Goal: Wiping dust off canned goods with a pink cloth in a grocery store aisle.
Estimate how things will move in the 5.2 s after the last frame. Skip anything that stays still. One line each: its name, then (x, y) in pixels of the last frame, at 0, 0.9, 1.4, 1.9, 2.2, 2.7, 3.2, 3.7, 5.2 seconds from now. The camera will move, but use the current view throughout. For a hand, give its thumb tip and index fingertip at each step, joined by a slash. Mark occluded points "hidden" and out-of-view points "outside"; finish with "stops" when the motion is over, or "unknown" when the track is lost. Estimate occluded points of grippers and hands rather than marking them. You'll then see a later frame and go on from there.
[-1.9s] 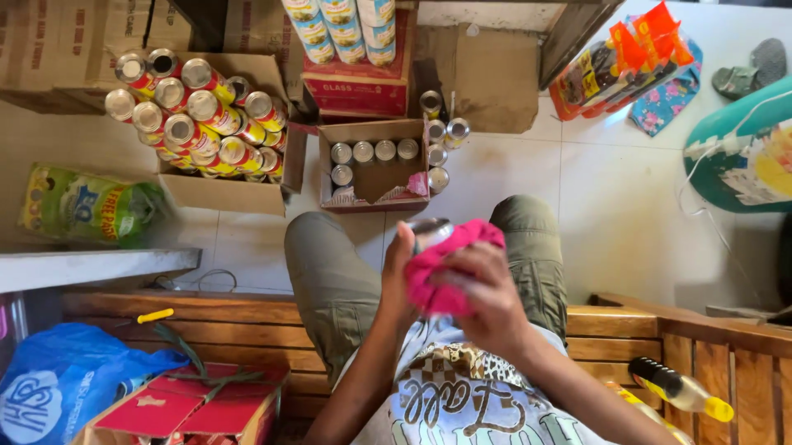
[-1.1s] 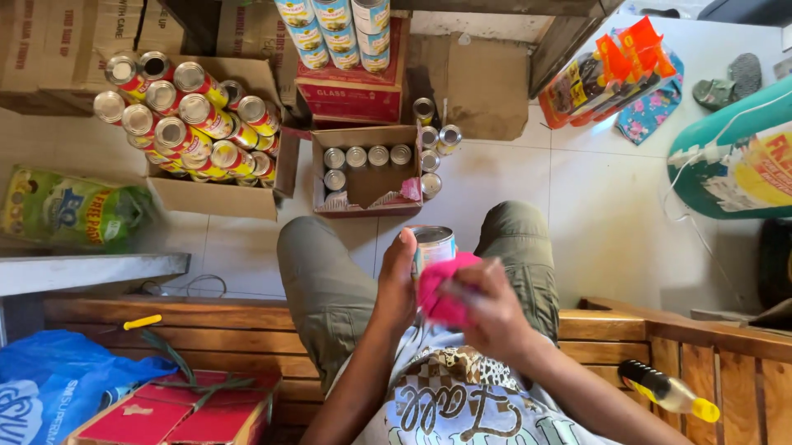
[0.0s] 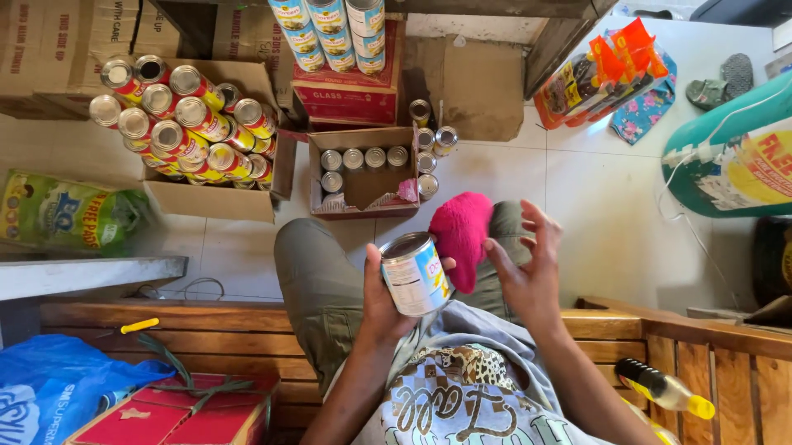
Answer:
tin can with light blue and white label: (415, 274) (414, 277) (411, 248) (408, 245) (413, 251) (415, 248) (416, 245) (405, 251) (410, 241)
pink cloth: (462, 235) (469, 261) (498, 247) (440, 264) (437, 268) (436, 273) (442, 262) (447, 252) (439, 266)
left hand: (364, 249)/(428, 238) (366, 252)/(431, 242) (371, 227)/(417, 230) (378, 235)/(419, 237) (382, 243)/(425, 246) (380, 240)/(424, 242) (386, 246)/(426, 246) (382, 241)/(415, 241) (393, 239)/(425, 240)
right hand: (482, 240)/(516, 205) (467, 257)/(471, 235) (495, 236)/(498, 224) (435, 285)/(432, 255) (435, 285)/(418, 262) (437, 287)/(423, 271) (437, 282)/(420, 256) (444, 270)/(429, 245) (438, 274)/(423, 247)

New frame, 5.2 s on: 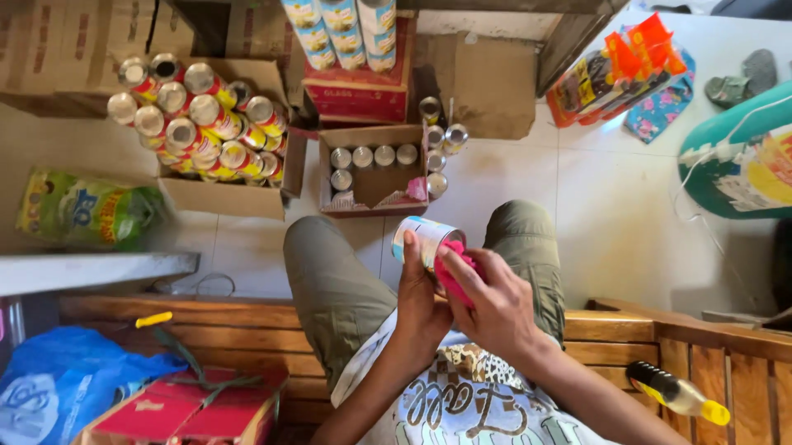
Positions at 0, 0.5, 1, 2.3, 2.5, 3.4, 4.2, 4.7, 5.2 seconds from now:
tin can with light blue and white label: (424, 242) (422, 248) (423, 246) (424, 243) (424, 239) (420, 240) (423, 245) (445, 257) (440, 263)
pink cloth: (453, 269) (452, 266) (465, 255) (467, 255) (453, 265) (464, 247) (494, 264) (503, 264) (483, 265)
left hand: (407, 240)/(439, 242) (396, 242)/(437, 249) (399, 241)/(438, 236) (387, 229)/(432, 232) (387, 235)/(435, 225) (398, 237)/(433, 238) (385, 233)/(421, 235) (410, 246)/(426, 234) (415, 249)/(415, 231)
right hand: (452, 277)/(438, 249) (460, 280)/(446, 255) (463, 266)/(452, 237) (467, 270)/(450, 248) (462, 287)/(440, 258) (459, 264)/(447, 237) (483, 248)/(481, 226) (490, 262)/(489, 225) (490, 289)/(467, 250)

